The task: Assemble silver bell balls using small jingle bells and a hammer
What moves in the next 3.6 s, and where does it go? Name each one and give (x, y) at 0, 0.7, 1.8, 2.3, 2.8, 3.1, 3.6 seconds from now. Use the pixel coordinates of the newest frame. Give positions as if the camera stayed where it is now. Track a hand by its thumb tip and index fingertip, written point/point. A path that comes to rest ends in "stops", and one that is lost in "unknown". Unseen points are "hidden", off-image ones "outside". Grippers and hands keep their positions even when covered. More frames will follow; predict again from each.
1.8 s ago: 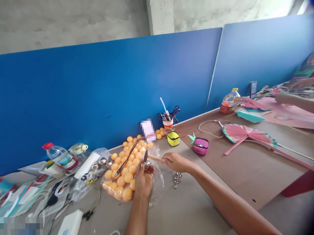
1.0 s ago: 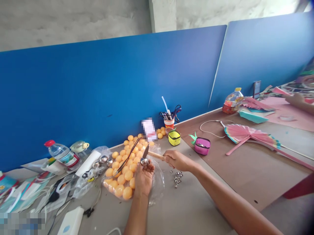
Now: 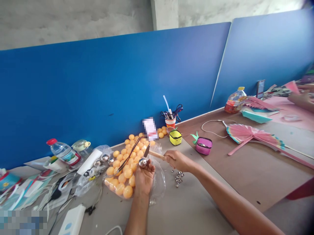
wooden-handled hammer: (163, 157) (164, 155) (175, 153) (181, 155) (182, 156) stops
left hand: (141, 161)/(144, 163) (141, 160)/(145, 162) (144, 161)/(145, 160) (148, 162)/(145, 158) (153, 162)/(148, 158) (154, 162)/(148, 157) (145, 160)/(146, 158)
right hand: (166, 157)/(168, 163) (165, 157)/(167, 163) (169, 150)/(169, 154) (173, 150)/(174, 153) (173, 152)/(173, 151) (164, 156)/(160, 155) (164, 155)/(161, 156)

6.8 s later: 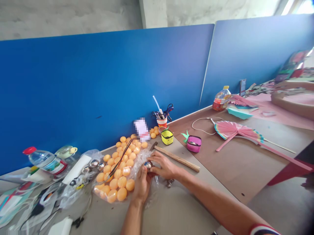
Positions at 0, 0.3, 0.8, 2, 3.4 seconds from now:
silver bell ball: (148, 165) (148, 165) (147, 165) (151, 157) (138, 167)
left hand: (146, 165)/(151, 165) (147, 165)/(152, 165) (144, 164)/(151, 165) (148, 165)/(143, 157) (134, 163)/(137, 162)
right hand: (149, 170)/(145, 161) (148, 169)/(145, 164) (147, 172)/(143, 162) (153, 154)/(150, 158) (159, 151)/(157, 149)

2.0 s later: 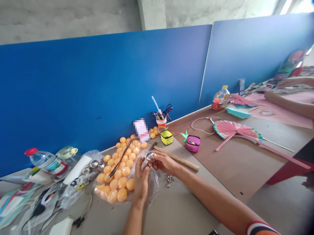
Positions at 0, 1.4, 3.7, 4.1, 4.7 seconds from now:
silver bell ball: (151, 157) (137, 167) hidden hidden (115, 177)
silver bell ball: (94, 164) (94, 164) hidden hidden (117, 164)
left hand: (147, 165)/(143, 157) (133, 164)/(136, 162) (102, 165)/(103, 166) (105, 168)/(104, 166) (111, 161)/(116, 159)
right hand: (152, 154)/(149, 158) (158, 152)/(157, 149) (149, 196)/(151, 197) (147, 194)/(150, 196) (148, 192)/(150, 193)

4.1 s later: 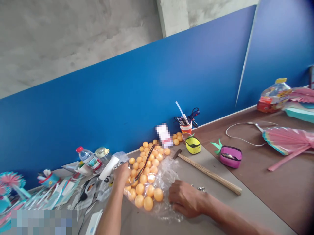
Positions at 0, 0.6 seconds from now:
left hand: (130, 169)/(130, 167) (137, 166)/(141, 163)

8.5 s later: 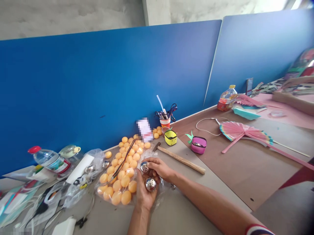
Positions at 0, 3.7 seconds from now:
right hand: (144, 164)/(141, 164) (140, 180)/(135, 178)

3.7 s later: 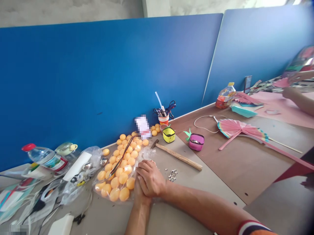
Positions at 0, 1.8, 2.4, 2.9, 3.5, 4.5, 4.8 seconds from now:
silver bell ball: hidden (145, 178) (147, 178) (147, 178) (147, 176) (136, 166) (133, 166)
silver bell ball: hidden (140, 167) (141, 165) (143, 162) (140, 165) (149, 161) (149, 161)
right hand: (138, 177)/(133, 175) (144, 164)/(141, 159) (141, 168)/(138, 161) (143, 162)/(142, 160) (145, 160)/(139, 159) (145, 162)/(141, 153) (146, 164)/(142, 156)

